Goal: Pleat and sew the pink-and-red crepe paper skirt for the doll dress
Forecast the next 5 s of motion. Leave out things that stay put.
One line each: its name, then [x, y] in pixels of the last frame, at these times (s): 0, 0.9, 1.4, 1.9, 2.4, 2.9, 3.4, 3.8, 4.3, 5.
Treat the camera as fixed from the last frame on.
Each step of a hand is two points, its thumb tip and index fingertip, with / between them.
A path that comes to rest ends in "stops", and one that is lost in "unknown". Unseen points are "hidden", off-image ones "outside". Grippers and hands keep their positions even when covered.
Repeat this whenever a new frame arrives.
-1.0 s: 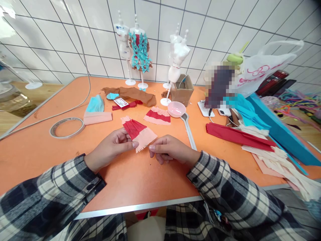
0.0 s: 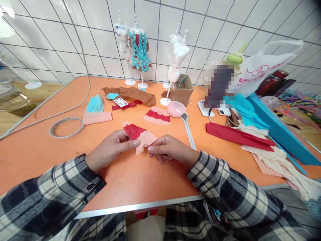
pink-and-red crepe paper skirt: [139, 136] [137, 129] stops
left hand: [142, 144]/[145, 141] [142, 141]/[140, 135] [143, 143]/[140, 137] [144, 146]/[141, 137] [143, 146]/[139, 138] [144, 146]/[140, 139] [144, 146]/[140, 139] [143, 144]/[139, 138] [145, 148]/[143, 136] [145, 147]/[142, 137]

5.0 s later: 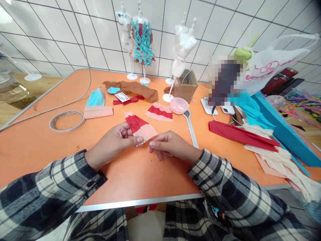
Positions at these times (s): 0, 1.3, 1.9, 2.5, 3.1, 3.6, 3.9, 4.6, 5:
left hand: [146, 143]/[144, 133] [146, 140]/[143, 132] [146, 141]/[144, 134] [146, 140]/[142, 131] [146, 142]/[145, 129] [136, 129]/[136, 127] [142, 135]/[143, 135] [145, 138]/[140, 131] [145, 138]/[141, 131]

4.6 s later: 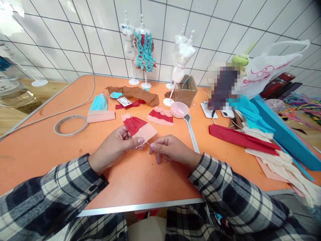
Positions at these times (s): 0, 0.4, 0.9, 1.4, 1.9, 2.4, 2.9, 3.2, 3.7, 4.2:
pink-and-red crepe paper skirt: [139, 129] [140, 128] [140, 128] [141, 128] [142, 128] [142, 128] [147, 126] [146, 127] [147, 126] [144, 128]
left hand: [146, 142]/[142, 135] [146, 142]/[142, 135] [146, 141]/[142, 135] [144, 142]/[143, 134] [146, 143]/[144, 133] [145, 141]/[146, 127] stops

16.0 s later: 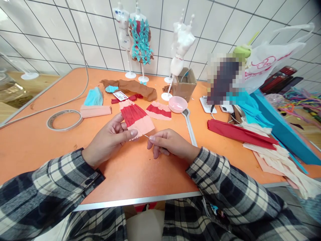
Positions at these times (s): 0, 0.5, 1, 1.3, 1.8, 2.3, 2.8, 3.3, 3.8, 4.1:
pink-and-red crepe paper skirt: [136, 118] [139, 120] [139, 121] [137, 120] [134, 116] [136, 118] [140, 122] [137, 123] [144, 126] [144, 124]
dark thread snips: hidden hidden hidden hidden [166, 148] [164, 127] [167, 127] [168, 127] [170, 130] [170, 131]
left hand: [140, 131]/[140, 116] [140, 134]/[143, 116] [141, 134]/[143, 119] [140, 134]/[142, 117] [137, 132]/[136, 115] [139, 135]/[140, 120] [144, 137]/[146, 122] [145, 134]/[148, 123] [149, 130]/[151, 127] [147, 129]/[148, 125]
right hand: [146, 139]/[149, 150] [146, 139]/[148, 150] [147, 139]/[149, 151] [146, 140]/[149, 152] [148, 139]/[147, 149] [151, 129]/[155, 134] [153, 129]/[159, 130] [155, 124]/[157, 127] [153, 125]/[159, 129] [152, 127]/[158, 130]

